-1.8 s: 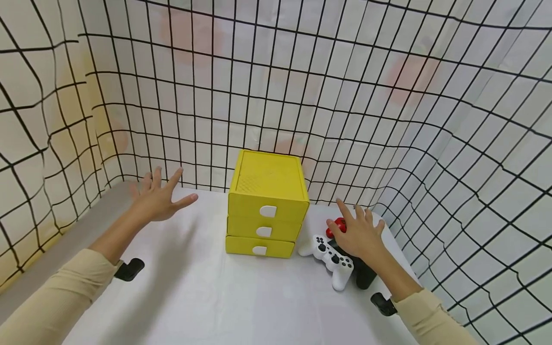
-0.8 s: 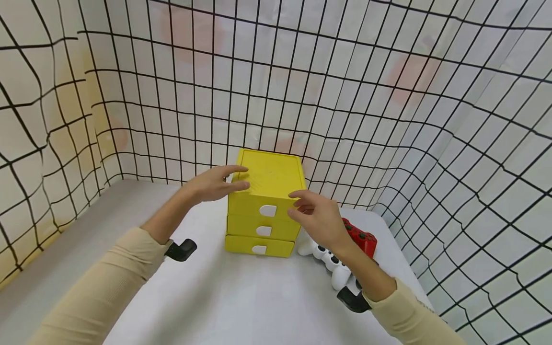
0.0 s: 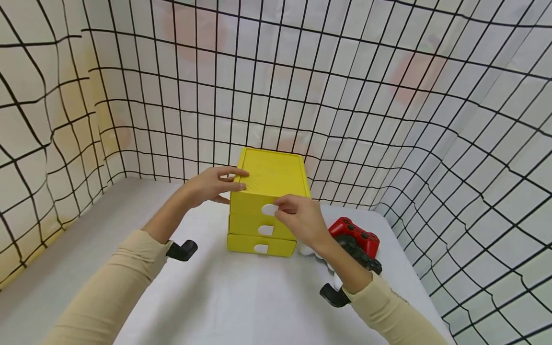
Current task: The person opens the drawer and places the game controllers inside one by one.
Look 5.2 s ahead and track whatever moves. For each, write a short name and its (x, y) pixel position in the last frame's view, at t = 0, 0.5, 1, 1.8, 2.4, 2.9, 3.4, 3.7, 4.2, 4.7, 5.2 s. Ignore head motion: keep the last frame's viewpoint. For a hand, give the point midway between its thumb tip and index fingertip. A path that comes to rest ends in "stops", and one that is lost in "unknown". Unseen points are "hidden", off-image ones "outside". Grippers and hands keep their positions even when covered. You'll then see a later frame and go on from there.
yellow drawer with white handle: (269, 208) (269, 208) (269, 208) (268, 223) (269, 236) (270, 240) stops
right hand: (278, 208) (279, 208) (279, 209) (281, 224) (282, 241) (282, 249) (304, 224) (326, 218) (338, 232) (341, 245) (342, 256)

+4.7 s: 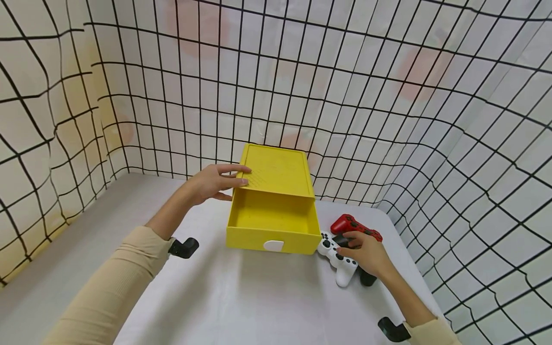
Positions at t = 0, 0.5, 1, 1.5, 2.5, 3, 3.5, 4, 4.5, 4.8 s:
white game controller: (335, 256) (335, 256) (334, 254) (333, 254) (331, 255) (332, 255) (339, 251) (355, 223) (357, 200) (350, 188)
right hand: (344, 242) (345, 253) (341, 253) (338, 255) (338, 261) (340, 261) (349, 258) (367, 231) (369, 208) (362, 198)

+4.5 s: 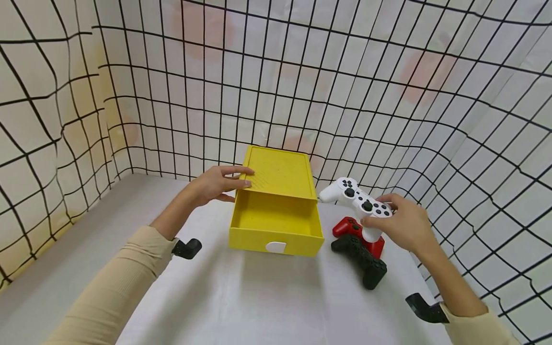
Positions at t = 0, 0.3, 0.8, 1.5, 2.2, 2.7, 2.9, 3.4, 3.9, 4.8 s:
white game controller: (360, 202) (352, 191) (319, 193) (295, 200) (284, 208) (277, 209) (276, 210) (275, 213) (275, 215) (279, 207)
right hand: (372, 211) (364, 200) (334, 201) (312, 206) (302, 209) (293, 209) (292, 211) (289, 216) (289, 219) (300, 217)

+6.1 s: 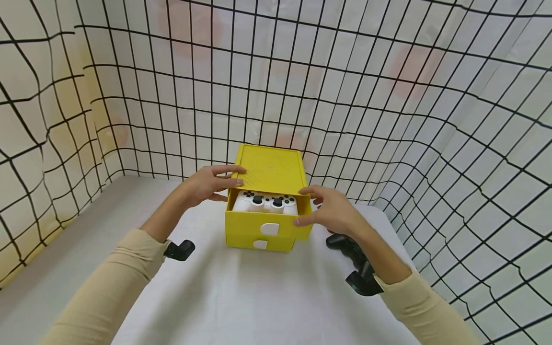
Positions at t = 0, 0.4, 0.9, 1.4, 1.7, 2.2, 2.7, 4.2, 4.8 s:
yellow drawer with white handle: (269, 226) (268, 215) (269, 207) stops
yellow drawer with white handle: hidden (264, 225) (264, 225) (264, 225) (264, 225) (264, 225) (264, 224) (263, 235) (262, 252)
right hand: (299, 206) (300, 201) (300, 197) (301, 196) (303, 197) (293, 209) (274, 224) (273, 237) (275, 258)

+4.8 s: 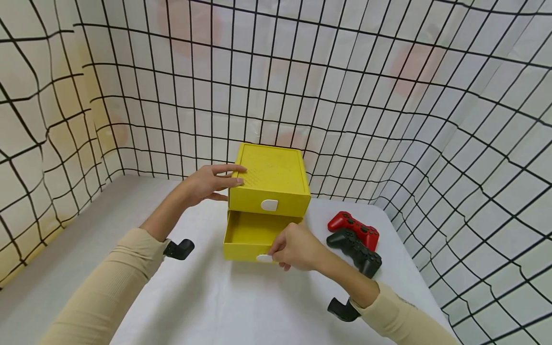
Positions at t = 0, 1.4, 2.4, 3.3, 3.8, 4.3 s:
right hand: (276, 258) (270, 265) (312, 217) (358, 235) (368, 244) (366, 248)

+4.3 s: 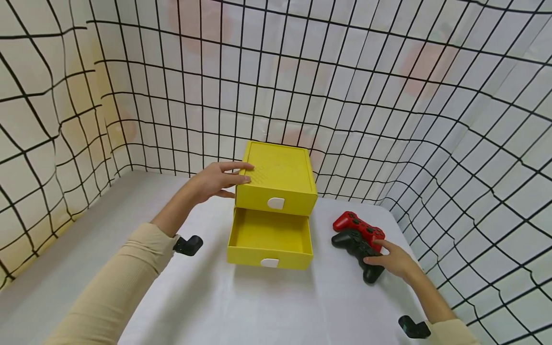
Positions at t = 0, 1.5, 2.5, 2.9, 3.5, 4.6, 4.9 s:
black game controller: (360, 251) (358, 249) (365, 234) (357, 226) (346, 221) (321, 227) (315, 227)
right hand: (372, 249) (370, 249) (375, 238) (369, 230) (356, 223) (332, 228) (325, 228)

